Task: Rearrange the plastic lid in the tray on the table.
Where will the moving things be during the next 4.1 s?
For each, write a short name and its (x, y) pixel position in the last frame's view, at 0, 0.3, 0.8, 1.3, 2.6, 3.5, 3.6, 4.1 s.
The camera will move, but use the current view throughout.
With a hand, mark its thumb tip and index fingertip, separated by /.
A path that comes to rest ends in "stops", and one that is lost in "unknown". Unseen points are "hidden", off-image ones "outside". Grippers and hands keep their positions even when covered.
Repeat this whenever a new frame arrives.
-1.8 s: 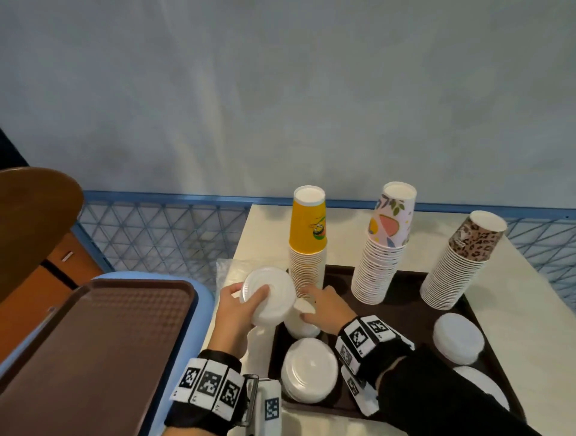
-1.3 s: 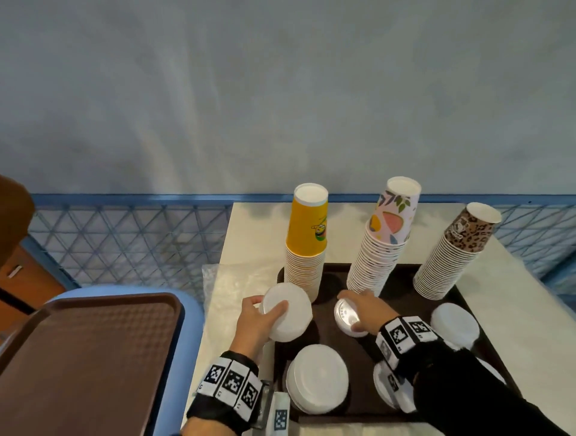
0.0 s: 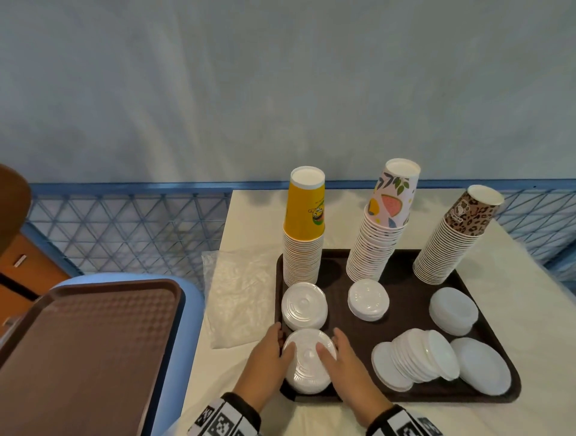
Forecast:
stack of glossy white lids: (418, 358) (418, 358) (418, 358) (424, 355) (397, 361) stops
stack of wide translucent lids: (481, 366) (481, 366) (481, 366) (481, 366) (481, 366) (490, 372) (491, 373) (496, 377)
left hand: (294, 342)/(284, 317) (302, 312)/(295, 294) (315, 297)/(285, 264) (423, 359)/(389, 326) (390, 354)/(379, 328) (369, 295)/(365, 289) (371, 296)/(363, 287) (500, 360)/(467, 319)
right hand: (313, 344)/(330, 323) (311, 310)/(318, 292) (349, 305)/(352, 282) (435, 348)/(431, 320) (400, 347)/(396, 333) (392, 294)/(386, 277) (391, 294)/(385, 277) (498, 352)/(494, 328)

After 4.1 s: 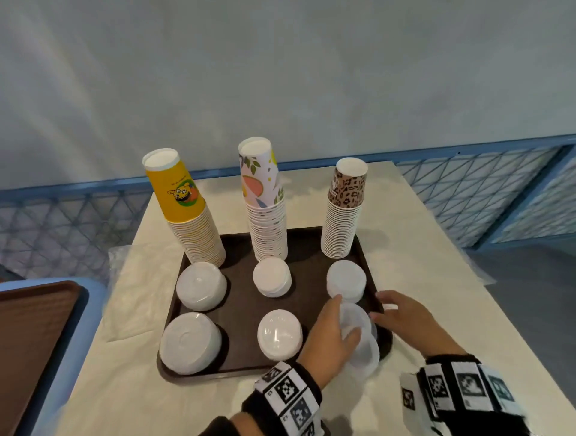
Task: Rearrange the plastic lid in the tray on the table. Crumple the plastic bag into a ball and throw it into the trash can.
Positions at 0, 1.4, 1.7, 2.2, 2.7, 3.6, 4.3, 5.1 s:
bunch of clear plastic bags: (133, 292) (133, 292) (133, 292) (133, 292) (133, 292) (135, 294) (114, 300) outside
left hand: (360, 324)/(341, 289) (340, 285)/(329, 268) (341, 285)/(329, 267) (348, 277)/(321, 252) (307, 266)/(305, 249) (131, 325)/(123, 300) (96, 281)/(87, 297) outside
right hand: (367, 317)/(374, 294) (363, 282)/(360, 274) (359, 280)/(357, 271) (365, 273)/(369, 256) (346, 253)/(340, 232) (132, 335)/(151, 312) (136, 337)/(159, 307) (107, 413)/(93, 367)

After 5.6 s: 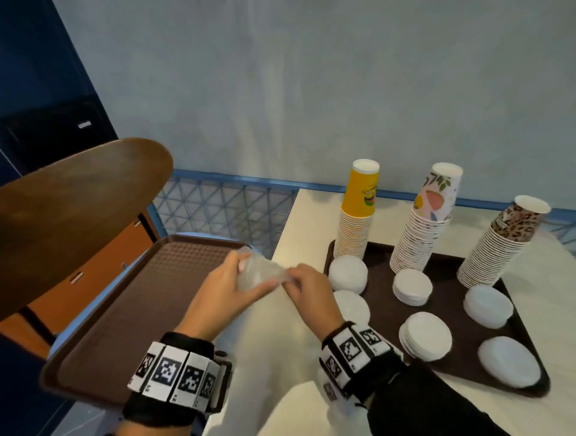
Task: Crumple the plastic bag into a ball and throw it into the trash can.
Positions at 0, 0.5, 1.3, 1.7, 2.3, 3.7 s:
bunch of clear plastic bags: (259, 272) (296, 289) (379, 293) (449, 278) (529, 288) outside
left hand: (277, 280)/(255, 261) (276, 251)/(267, 235) (333, 247)/(325, 227) (442, 227)/(423, 217) (487, 243)/(496, 217) outside
right hand: (284, 276)/(282, 280) (354, 397)/(342, 360) (431, 312)/(434, 301) (444, 254)/(464, 249) (550, 395)/(559, 368) outside

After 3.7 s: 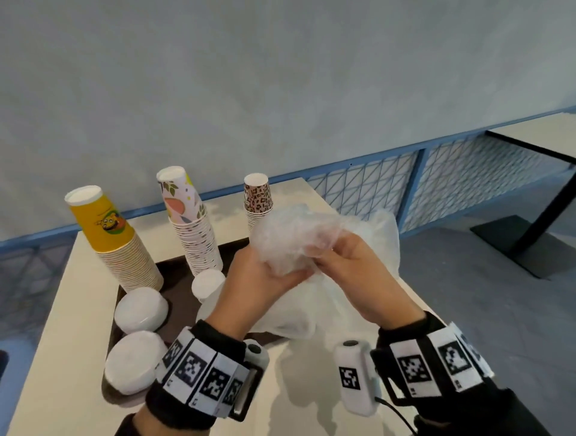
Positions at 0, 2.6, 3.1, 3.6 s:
bunch of clear plastic bags: (301, 256) (199, 251) (136, 300) (40, 376)
left hand: (312, 265)/(297, 233) (207, 266)/(213, 240) unknown

